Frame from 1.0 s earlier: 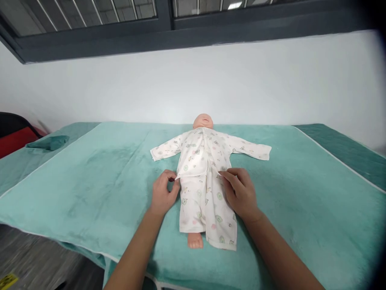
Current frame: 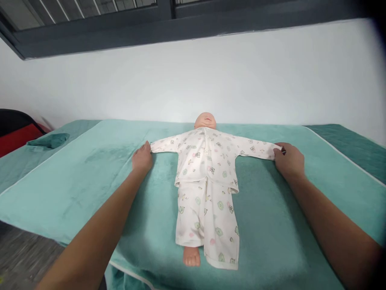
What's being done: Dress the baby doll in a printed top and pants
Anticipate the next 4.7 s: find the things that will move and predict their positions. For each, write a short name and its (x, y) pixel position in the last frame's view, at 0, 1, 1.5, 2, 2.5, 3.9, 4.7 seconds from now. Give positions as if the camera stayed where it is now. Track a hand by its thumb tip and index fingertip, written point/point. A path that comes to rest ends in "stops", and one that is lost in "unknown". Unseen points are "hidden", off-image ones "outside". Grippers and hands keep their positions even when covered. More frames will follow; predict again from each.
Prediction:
white pants with green bear print: (207, 219) (205, 208) (205, 213) (207, 205) (205, 208) (207, 219) (207, 219)
left hand: (146, 152)/(148, 142) (148, 161)/(149, 151) (148, 158)/(150, 152) (149, 158)/(151, 152) (149, 158)/(151, 152) (149, 158)/(150, 152) (179, 152)/(179, 153)
right hand: (275, 147)/(275, 145) (208, 257)/(193, 240) (197, 264)/(189, 264) (186, 257)/(177, 239) (186, 258)/(179, 265) (253, 194)/(252, 194) (235, 144)/(226, 139)

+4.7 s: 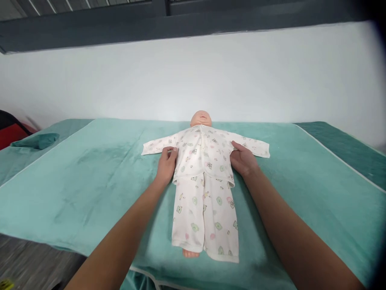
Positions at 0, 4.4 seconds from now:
right hand: (230, 141)/(222, 137) (297, 191)/(295, 175)

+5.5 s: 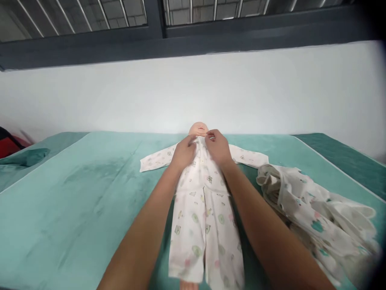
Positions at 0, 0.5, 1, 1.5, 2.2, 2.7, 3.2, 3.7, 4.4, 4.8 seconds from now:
white top with green bear print: (201, 167) (203, 170) (204, 170) (203, 169) (203, 170) (203, 171) (203, 173) (200, 174) (193, 180) (187, 179)
left hand: (194, 146)/(199, 137) (196, 143)/(205, 135) (196, 144)/(204, 137) (195, 152)/(201, 145) (195, 153)/(204, 148) (200, 158)/(205, 158) (202, 163)/(203, 163) (200, 159)/(194, 162) (190, 154)/(192, 150) (186, 148)/(186, 146)
right hand: (210, 139)/(208, 136) (203, 138)/(202, 139) (206, 137)/(206, 139) (203, 142)/(204, 145) (203, 139)/(206, 144) (202, 148)/(207, 156) (203, 158)/(204, 161) (204, 151)/(211, 159) (207, 140)/(201, 142) (217, 143)/(212, 141)

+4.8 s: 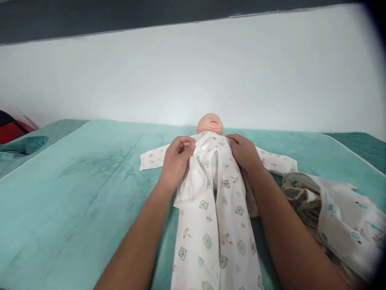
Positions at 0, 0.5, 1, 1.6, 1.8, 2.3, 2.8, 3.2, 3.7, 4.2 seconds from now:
white top with green bear print: (193, 180) (171, 165) (177, 183) (176, 173) (175, 173) (177, 176) (181, 177) (178, 177) (252, 184) (255, 186)
left hand: (195, 146)/(195, 143) (155, 149)/(152, 144) (186, 148)/(191, 139) (168, 149)/(171, 143) (168, 149)/(171, 144) (165, 149)/(169, 144) (165, 154)/(166, 141) (167, 154)/(167, 145) (168, 156)/(172, 140) (240, 152)/(244, 152)
right hand: (232, 140)/(224, 137) (231, 138)/(227, 134) (202, 152)/(194, 147) (196, 148)/(191, 145) (179, 151)/(181, 149) (177, 151)/(179, 150) (180, 145)/(185, 145) (187, 138)/(184, 138) (253, 151)/(242, 144) (254, 148)/(251, 143)

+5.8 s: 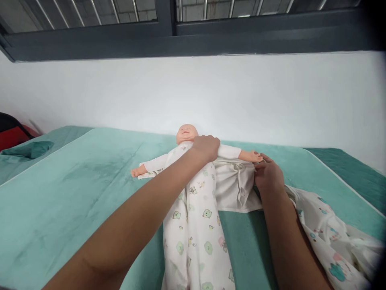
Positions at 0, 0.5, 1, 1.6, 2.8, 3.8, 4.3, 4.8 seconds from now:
white pants with green bear print: (194, 223) (194, 223) (194, 220) (196, 237) (197, 235) (200, 245) (199, 263) outside
left hand: (211, 154)/(213, 150) (199, 154)/(200, 149) (188, 163)/(184, 157) (189, 168)/(183, 169) (177, 195)/(176, 189) (175, 231)/(167, 234) outside/(184, 249) unknown
right hand: (256, 163)/(260, 155) (235, 154)/(232, 150) (205, 165)/(207, 156) (209, 169)/(221, 178) (214, 199)/(217, 196) (224, 242)/(231, 246) outside/(217, 272) unknown

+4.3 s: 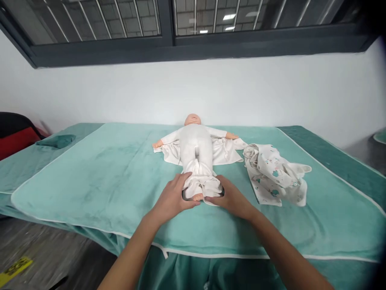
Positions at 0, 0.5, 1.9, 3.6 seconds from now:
baby doll: (195, 143) (195, 143) (195, 143) (138, 138)
white pants with green bear print: (201, 184) (201, 213) (169, 163) (165, 176)
left hand: (198, 203)/(192, 175) (172, 229)/(188, 208) (170, 142)/(161, 118) (128, 142)/(128, 140)
right hand: (208, 199)/(211, 185) (246, 243)/(225, 212) (175, 116)/(165, 124) unknown

